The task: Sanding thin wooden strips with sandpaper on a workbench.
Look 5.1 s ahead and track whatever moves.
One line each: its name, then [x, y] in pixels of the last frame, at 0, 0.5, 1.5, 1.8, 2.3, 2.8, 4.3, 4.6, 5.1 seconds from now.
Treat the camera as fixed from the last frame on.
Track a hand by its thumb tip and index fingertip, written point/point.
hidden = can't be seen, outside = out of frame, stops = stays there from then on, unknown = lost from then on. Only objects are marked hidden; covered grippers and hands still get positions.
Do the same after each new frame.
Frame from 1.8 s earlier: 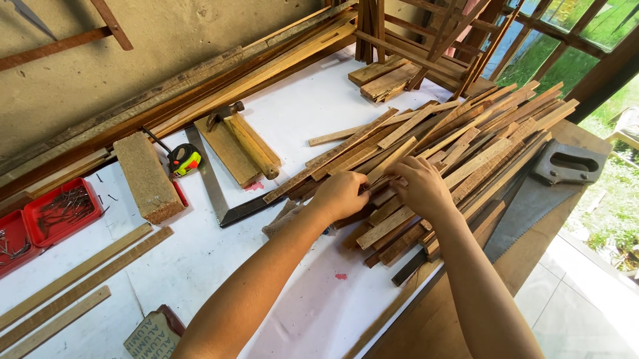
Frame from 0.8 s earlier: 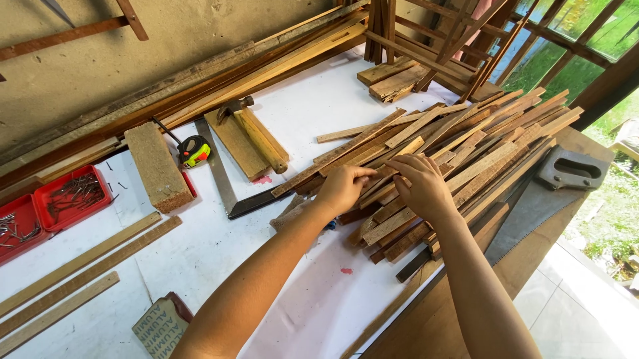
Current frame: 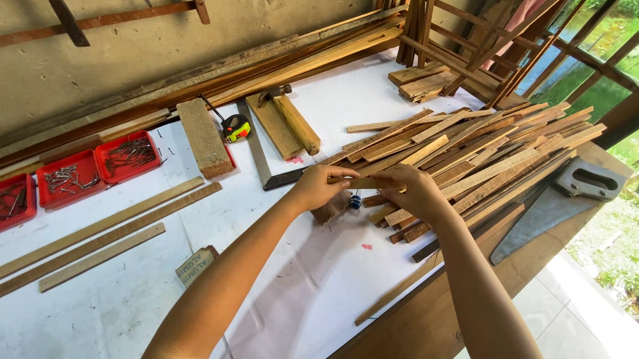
short thin wooden strip: [365, 183] [306, 217] [137, 296] [107, 309] [105, 314] [98, 318] [103, 313] [87, 319] [106, 306]
folded sandpaper with printed backing: [200, 269] [200, 269] [200, 269] [200, 269] [200, 269] [200, 269] [95, 301] [74, 318] [119, 293]
left hand: [349, 185]/[358, 177] [300, 228]/[299, 212] [122, 316]/[121, 300] [90, 333]/[90, 314] [85, 332]/[93, 314] [122, 312]/[126, 292] [77, 316]/[81, 292] [72, 334]/[73, 323] [82, 318]/[91, 309]
right hand: [382, 192]/[374, 174] [327, 225]/[320, 207] [162, 299]/[151, 280] [135, 307]/[126, 292] [125, 308]/[120, 294] [152, 291]/[146, 276] [98, 321]/[84, 309] [78, 340]/[61, 327] [111, 314]/[116, 307]

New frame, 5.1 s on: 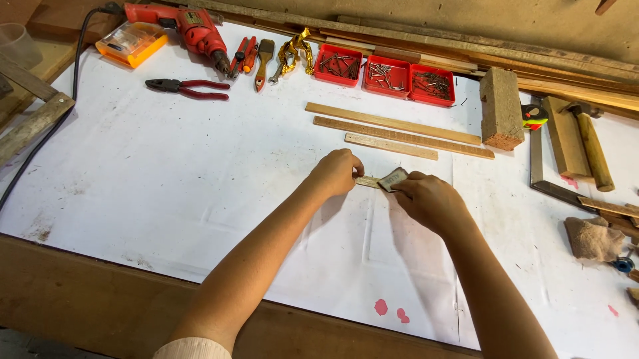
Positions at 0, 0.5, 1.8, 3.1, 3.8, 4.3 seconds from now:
short thin wooden strip: [370, 182] [370, 182] [368, 180] [348, 175] [353, 177] [348, 175]
folded sandpaper with printed backing: [397, 182] [383, 180] [367, 175] [363, 174] [379, 178] [370, 175]
left hand: [352, 179]/[359, 177] [353, 179]/[363, 176] [330, 170]/[335, 163] [320, 174]/[320, 173] [326, 167]/[333, 167] [328, 165]/[329, 165]
right hand: [397, 194]/[395, 191] [377, 191]/[383, 196] [362, 187]/[363, 186] [362, 189]/[361, 186] [377, 191]/[376, 188] [367, 187]/[367, 186]

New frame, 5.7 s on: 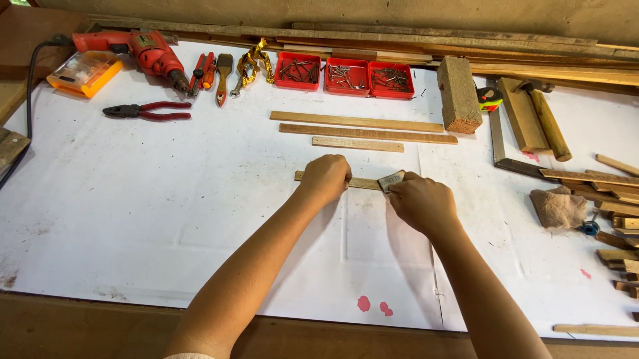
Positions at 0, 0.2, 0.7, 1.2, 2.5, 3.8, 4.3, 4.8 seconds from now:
short thin wooden strip: [352, 182] [352, 182] [355, 184] [365, 186] [360, 183] [344, 180] [347, 179] [332, 179]
folded sandpaper with printed backing: [394, 182] [373, 179] [392, 182] [398, 173] [401, 183] [326, 171] [336, 175] [337, 177]
left hand: [344, 184]/[345, 183] [343, 184]/[344, 185] [345, 181]/[344, 183] [359, 182]/[358, 175] [354, 185]/[355, 181] [303, 177]/[309, 173] [303, 176]/[312, 169] [301, 178]/[308, 158]
right hand: [391, 193]/[392, 194] [371, 191]/[374, 194] [388, 194]/[391, 195] [394, 188]/[394, 178] [398, 192]/[397, 196] [323, 181]/[325, 186] [331, 185]/[336, 189] [335, 190]/[338, 191]

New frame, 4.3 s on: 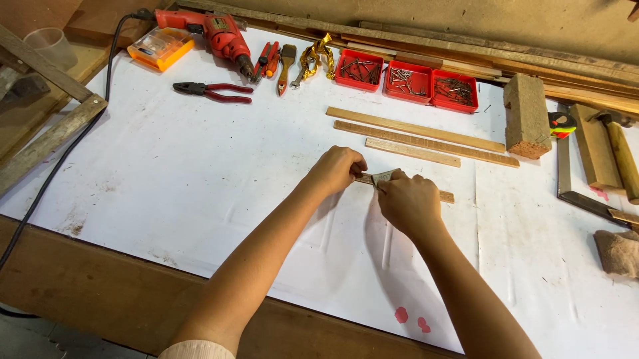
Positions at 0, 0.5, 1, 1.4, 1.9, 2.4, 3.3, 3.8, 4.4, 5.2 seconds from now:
short thin wooden strip: [397, 186] [381, 184] [390, 187] [405, 189] [425, 204] [423, 205] [424, 207] [403, 201] [391, 198] [404, 190]
folded sandpaper with printed backing: [388, 181] [389, 182] [364, 174] [425, 185] [447, 193] [447, 206] [449, 209] [427, 201] [390, 195] [377, 184]
left hand: [353, 175]/[363, 171] [350, 177]/[361, 158] [346, 169]/[348, 162] [393, 192]/[384, 186] [406, 208]/[398, 205] [404, 207]/[400, 201] [403, 207]/[401, 200] [373, 196]/[379, 194] [354, 192]/[358, 188] [352, 192]/[353, 182]
right hand: [381, 189]/[385, 195] [386, 196]/[387, 197] [358, 186]/[357, 188] [424, 195]/[421, 189] [445, 204]/[441, 196] [441, 216]/[437, 213] [443, 218]/[443, 220] [427, 218]/[425, 207] [393, 211]/[386, 200] [378, 198]/[373, 191]

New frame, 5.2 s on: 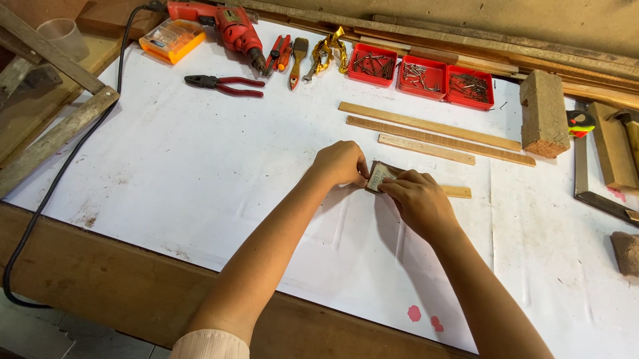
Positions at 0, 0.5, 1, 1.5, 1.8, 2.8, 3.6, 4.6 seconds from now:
folded sandpaper with printed backing: [387, 179] [425, 171] [414, 185] [429, 188] [413, 183] [381, 178] [450, 192] [452, 193]
left hand: [362, 187]/[362, 177] [391, 190]/[389, 182] [384, 195]/[380, 179] [372, 187]/[374, 180] [372, 187]/[373, 180] [359, 181]/[358, 159] [379, 180]/[381, 185] [381, 182]/[385, 184]
right hand: [388, 194]/[383, 187] [432, 179]/[428, 168] [418, 196]/[414, 184] [434, 200]/[422, 194] [412, 199]/[406, 192] [383, 194]/[378, 187] [448, 207]/[439, 200] [441, 206]/[431, 202]

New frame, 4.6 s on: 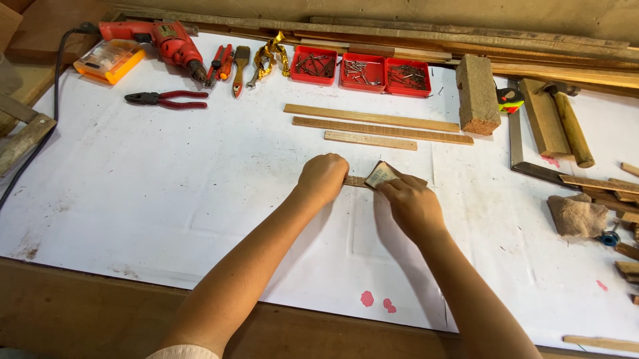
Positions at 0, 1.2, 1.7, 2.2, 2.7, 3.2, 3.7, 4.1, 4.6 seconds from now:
short thin wooden strip: [369, 183] [369, 184] [372, 183] [359, 180] [335, 179] [374, 189] [382, 144] [378, 150] [376, 154]
folded sandpaper with printed backing: [387, 177] [353, 179] [341, 180] [325, 176] [303, 178] [313, 185] stops
left hand: [335, 176]/[339, 178] [353, 193]/[353, 191] [350, 195]/[349, 189] [330, 189]/[331, 189] [305, 190]/[306, 182] [354, 182]/[355, 188] [370, 146]/[369, 141] [360, 151]/[362, 144] [355, 154]/[353, 152]
right hand: [390, 191]/[380, 189] [397, 189]/[398, 178] [397, 195]/[371, 186] [404, 193]/[385, 188] [386, 193]/[384, 187] [404, 193]/[408, 190] [409, 156]/[412, 152] [400, 162]/[405, 155] [402, 161]/[402, 155]

